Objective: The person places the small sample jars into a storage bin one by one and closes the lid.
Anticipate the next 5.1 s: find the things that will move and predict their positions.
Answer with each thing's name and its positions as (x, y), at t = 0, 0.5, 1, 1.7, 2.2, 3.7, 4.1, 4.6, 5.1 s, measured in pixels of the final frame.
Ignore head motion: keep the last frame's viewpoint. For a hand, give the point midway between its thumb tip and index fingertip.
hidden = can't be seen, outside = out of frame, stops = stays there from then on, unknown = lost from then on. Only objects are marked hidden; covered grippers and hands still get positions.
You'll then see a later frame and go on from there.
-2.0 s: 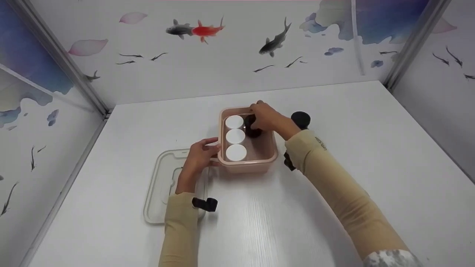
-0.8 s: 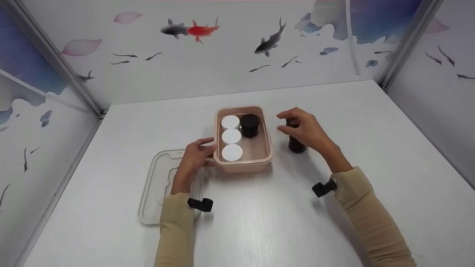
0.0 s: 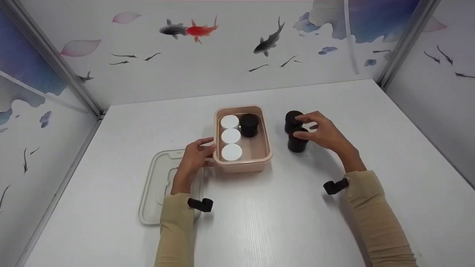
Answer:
small black jar: (298, 142) (297, 140) (298, 140) (291, 128) (283, 119) (251, 130) (249, 132) (250, 137) (251, 139)
right hand: (298, 128) (298, 136) (298, 138) (292, 125) (287, 115) (250, 128) (249, 130) (251, 136) (252, 131)

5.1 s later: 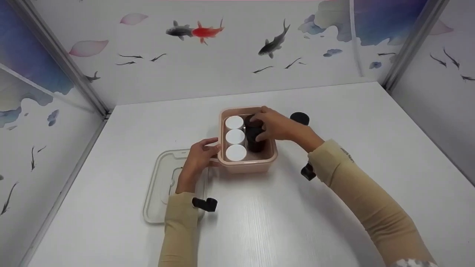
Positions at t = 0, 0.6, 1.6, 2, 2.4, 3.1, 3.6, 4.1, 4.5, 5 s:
small black jar: (299, 119) (299, 119) (299, 119) (298, 124) (299, 124) (293, 117) (287, 112) (274, 118) (263, 127) (260, 139)
right hand: (257, 132) (281, 117) (305, 111) (304, 116) (301, 120) (297, 113) (290, 108) (278, 112) (267, 122) (260, 134)

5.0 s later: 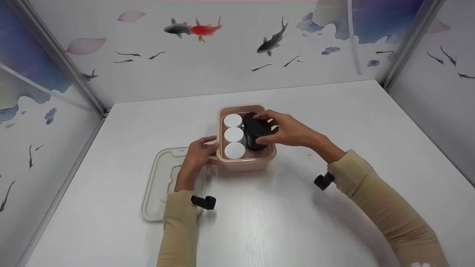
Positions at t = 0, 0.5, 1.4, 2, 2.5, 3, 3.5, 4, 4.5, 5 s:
small black jar: (258, 136) (257, 142) (256, 146) stops
white plastic bin lid: (173, 183) (173, 183) (173, 183) (173, 183) (173, 183) (173, 183) (173, 183) (177, 181) (174, 180) (182, 176)
left hand: (222, 141) (222, 141) (222, 142) (222, 141) (219, 140) (182, 139) (156, 168) (157, 174) (150, 167) (162, 156)
right hand: (258, 131) (256, 139) (257, 149) (258, 151) (247, 141) (227, 144) (213, 167) (212, 175) (211, 177) (209, 163)

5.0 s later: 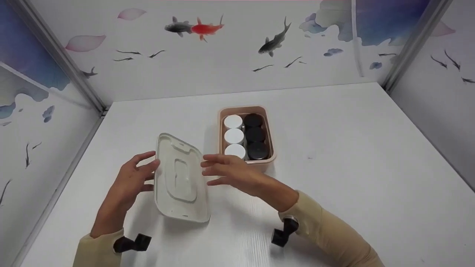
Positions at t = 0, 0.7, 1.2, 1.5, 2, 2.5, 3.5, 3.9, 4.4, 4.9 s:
white plastic bin lid: (181, 178) (203, 169) (212, 167) (215, 151) (222, 136) (237, 120) (246, 130) stops
left hand: (161, 157) (201, 144) (204, 138) (190, 142) (204, 139) (212, 118) (224, 120) (224, 124) stops
right hand: (208, 165) (210, 164) (225, 159) (236, 141) (252, 127) (262, 114) (269, 127) (269, 130) stops

